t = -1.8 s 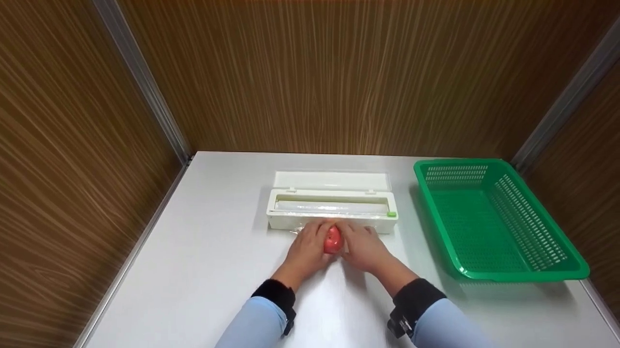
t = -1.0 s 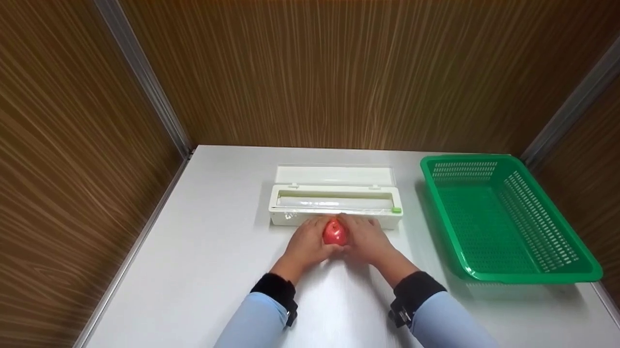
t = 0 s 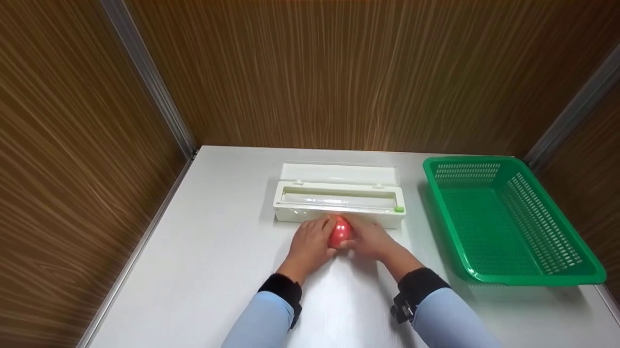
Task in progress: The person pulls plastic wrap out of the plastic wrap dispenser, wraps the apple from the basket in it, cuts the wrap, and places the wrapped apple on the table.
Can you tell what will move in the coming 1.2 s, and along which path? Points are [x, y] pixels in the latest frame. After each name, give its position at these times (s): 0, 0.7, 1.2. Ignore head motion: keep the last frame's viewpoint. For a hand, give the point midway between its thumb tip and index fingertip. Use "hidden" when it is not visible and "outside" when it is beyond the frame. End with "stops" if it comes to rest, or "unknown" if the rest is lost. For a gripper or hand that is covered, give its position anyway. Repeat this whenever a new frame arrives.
right hand: [344, 227] [352, 226] [406, 208]

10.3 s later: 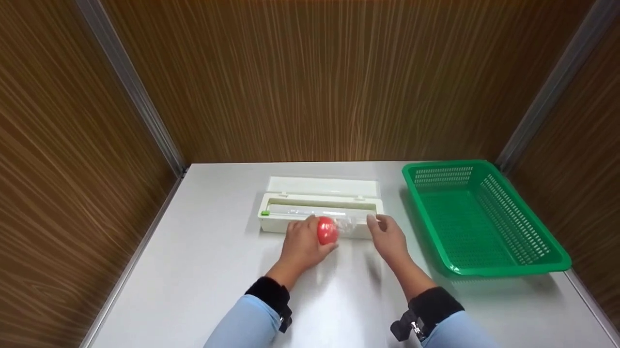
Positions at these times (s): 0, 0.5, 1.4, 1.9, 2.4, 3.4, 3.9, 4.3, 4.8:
red apple: [326, 231] [344, 228] [339, 234] [350, 232] [348, 230] [346, 230] [338, 235] [337, 237] [339, 241]
clear plastic wrap sheet: [335, 227] [348, 224] [350, 231] [354, 229] [348, 228] [343, 226] [337, 230] [337, 232] [339, 235]
left hand: [335, 230] [351, 225] [349, 231] [359, 240] [337, 220] [329, 215] [329, 210] [323, 217] [331, 219]
right hand: [376, 213] [350, 213] [371, 214] [362, 211] [360, 210] [361, 211] [353, 213] [362, 217] [352, 216]

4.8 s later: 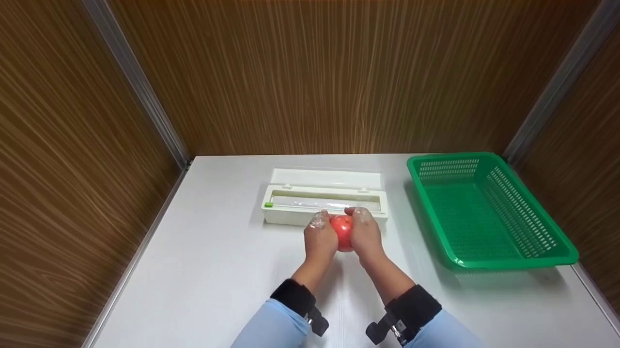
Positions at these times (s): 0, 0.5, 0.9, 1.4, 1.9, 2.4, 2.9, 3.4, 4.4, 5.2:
red apple: [342, 233] [339, 232] [342, 229] [342, 231] [346, 231] [348, 223] [346, 232] [346, 228] [351, 232] [361, 231]
clear plastic wrap sheet: [342, 227] [339, 227] [342, 224] [343, 226] [347, 227] [346, 219] [348, 229] [347, 226] [351, 228] [360, 227]
left hand: [335, 211] [331, 210] [330, 207] [337, 207] [333, 202] [332, 203] [350, 209] [358, 214] [343, 201] [354, 214]
right hand: [355, 208] [356, 200] [352, 209] [346, 211] [358, 212] [363, 206] [359, 214] [357, 208] [357, 211] [376, 211]

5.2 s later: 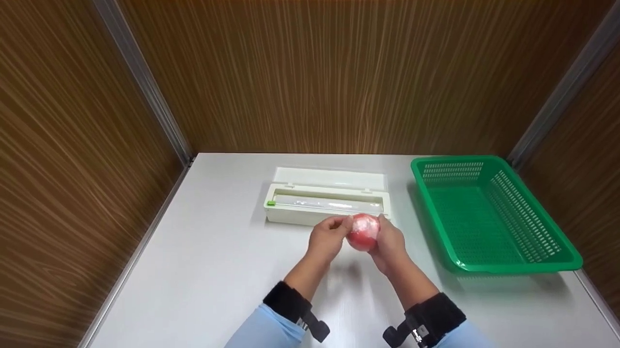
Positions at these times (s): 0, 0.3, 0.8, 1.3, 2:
red apple: [363, 232] [366, 230] [347, 223] [346, 228] [345, 255]
clear plastic wrap sheet: [362, 228] [366, 226] [350, 219] [350, 225] [347, 253]
left hand: [357, 215] [360, 216] [355, 219] [352, 226] [346, 249]
right hand: [379, 212] [380, 207] [360, 213] [358, 224] [354, 246]

